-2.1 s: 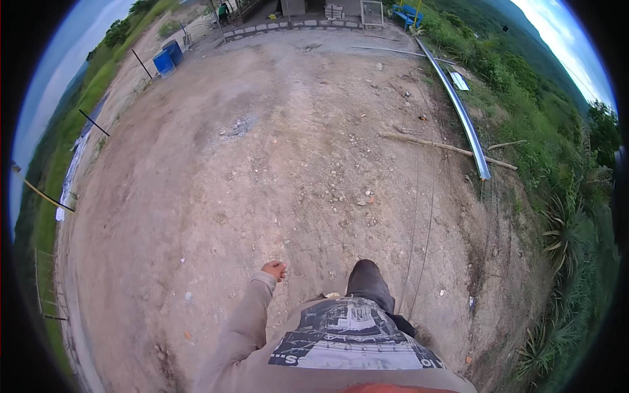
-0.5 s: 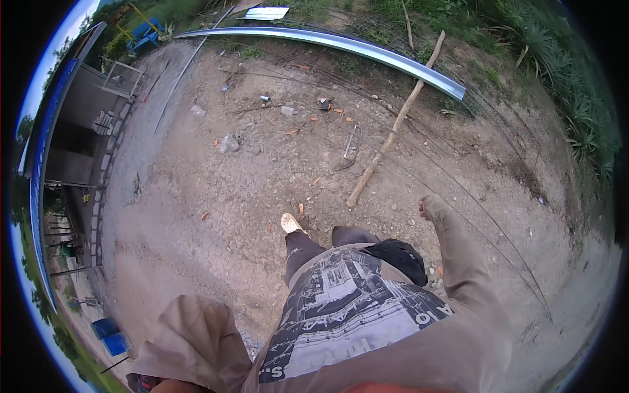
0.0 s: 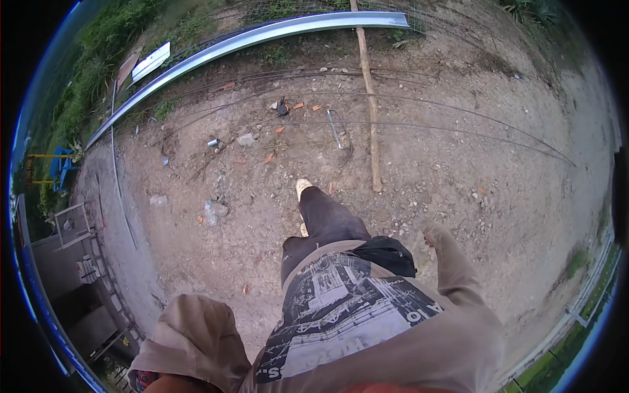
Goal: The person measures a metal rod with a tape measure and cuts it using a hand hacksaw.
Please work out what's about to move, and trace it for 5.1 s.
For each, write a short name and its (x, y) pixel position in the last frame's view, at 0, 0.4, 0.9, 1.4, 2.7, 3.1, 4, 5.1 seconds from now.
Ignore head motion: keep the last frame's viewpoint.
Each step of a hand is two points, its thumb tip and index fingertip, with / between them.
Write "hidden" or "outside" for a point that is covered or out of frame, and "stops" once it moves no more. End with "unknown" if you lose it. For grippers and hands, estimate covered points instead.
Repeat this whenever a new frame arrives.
long thin metal rod: (354, 94) (354, 94) (354, 94) (354, 94) (354, 94) (342, 109) (355, 106) (357, 96)
shorter thin metal rod: (432, 128) (432, 128) (432, 128) (435, 159) (392, 112) (377, 105) (361, 96) (384, 146)
right hand: (419, 229)/(420, 232) (361, 216)/(364, 220) (315, 153)/(317, 159) (363, 136)/(363, 139) (379, 108)/(374, 109) (380, 107)/(376, 107) (365, 99)/(361, 101) (371, 171)/(374, 173)

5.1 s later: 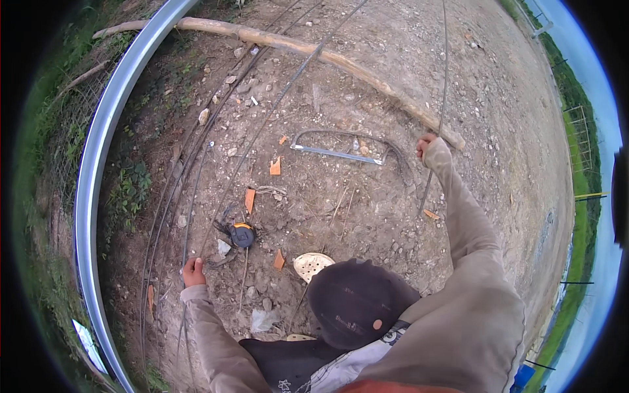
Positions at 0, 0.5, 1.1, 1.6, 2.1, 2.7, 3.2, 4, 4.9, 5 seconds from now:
hand hacksaw: (344, 149) (351, 147) (328, 177) (292, 197) (242, 173) (262, 155) (243, 170) (318, 200) (267, 180) (310, 200)
long thin metal rod: (270, 113) (314, 103) (301, 111) (295, 124) (288, 123) (305, 113) (294, 123) (306, 124) (306, 130) (309, 126)
shorter thin metal rod: (444, 84) (428, 90) stops
left hand: (201, 254)/(203, 256) (264, 191)/(260, 192) (259, 188)/(257, 189) (260, 190)/(258, 190) (259, 191)/(256, 190) (264, 187)/(262, 191) (260, 198)/(257, 199) (266, 193)/(262, 197) (270, 202)/(266, 207) (272, 198)/(268, 202)
right hand: (425, 139)/(426, 138) (410, 172)/(412, 165) (361, 235)/(366, 231) (337, 241)/(344, 236) (285, 210)/(292, 206) (306, 210)/(310, 207) (283, 210)/(289, 204) (360, 250)/(367, 248) (310, 226)/(316, 222) (346, 243)/(351, 239)

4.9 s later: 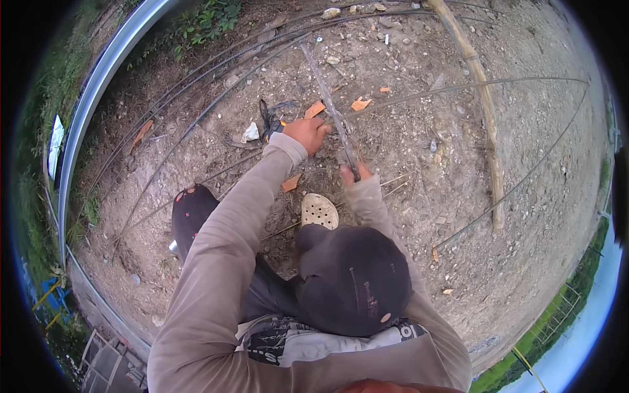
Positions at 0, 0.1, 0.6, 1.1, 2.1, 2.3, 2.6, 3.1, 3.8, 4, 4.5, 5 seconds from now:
hand hacksaw: (331, 108) (353, 155) (344, 134) (338, 110) (334, 102) (363, 160) (338, 111) (334, 99) (364, 157) (332, 73) stops
long thin metal rod: (398, 99) (403, 98) (392, 89) (396, 93) (398, 86) (408, 86) (396, 78) (393, 78) (401, 84) (403, 81) (409, 84) (409, 89)
left hand: (326, 128)/(317, 130) (331, 126)/(323, 126) (326, 115)/(319, 115) (332, 119)/(323, 119) (325, 112)/(319, 110) (330, 112)/(322, 112) (324, 106)/(316, 106) (323, 108)/(316, 107) (328, 112)/(319, 114) (331, 107)/(323, 108) (335, 115)/(328, 115) (336, 119)/(329, 118)
right hand: (345, 177)/(350, 178) (360, 216)/(365, 217) (360, 200)/(364, 201) (352, 176)/(356, 173) (347, 167)/(353, 168) (364, 230)/(368, 230) (350, 179)/(356, 183) (349, 166)/(353, 169) (366, 216)/(367, 219) (344, 135)/(349, 138) (343, 125)/(349, 126) (345, 133)/(350, 136)

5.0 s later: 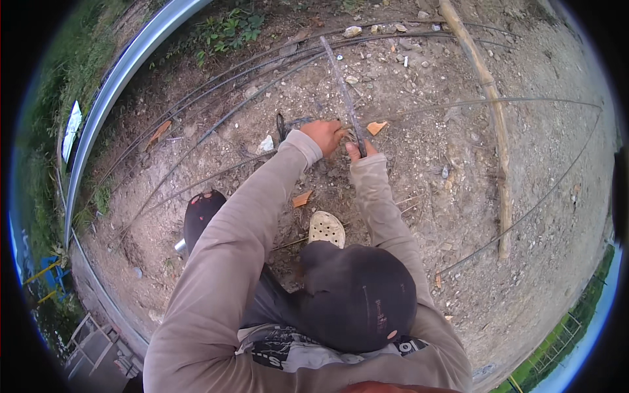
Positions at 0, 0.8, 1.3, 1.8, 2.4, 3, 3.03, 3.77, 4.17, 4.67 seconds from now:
hand hacksaw: (344, 93) (362, 160) (359, 147) (356, 146) (340, 92) (352, 153) (360, 170) (346, 86) (448, 206) (424, 225)
long thin metal rod: (415, 111) (403, 105) (411, 104) (409, 110) (415, 102) (402, 105) (405, 106) (418, 102) (403, 111) (396, 115)
left hand: (341, 138)/(335, 136) (339, 133)/(331, 130) (338, 133)/(331, 133) (339, 136)/(332, 134) (336, 126)/(329, 124) (332, 125)/(324, 123) (332, 126)/(324, 124) (339, 132)/(330, 131) (237, 142)/(222, 140) (172, 182)/(182, 182)
right hand: (349, 153)/(354, 156) (369, 217)/(371, 221) (365, 202)/(368, 206) (362, 205)/(365, 208) (345, 158)/(354, 156) (362, 213)/(364, 207) (368, 237)/(369, 229) (344, 141)/(349, 142) (423, 265)/(429, 272) (411, 190)/(416, 177)

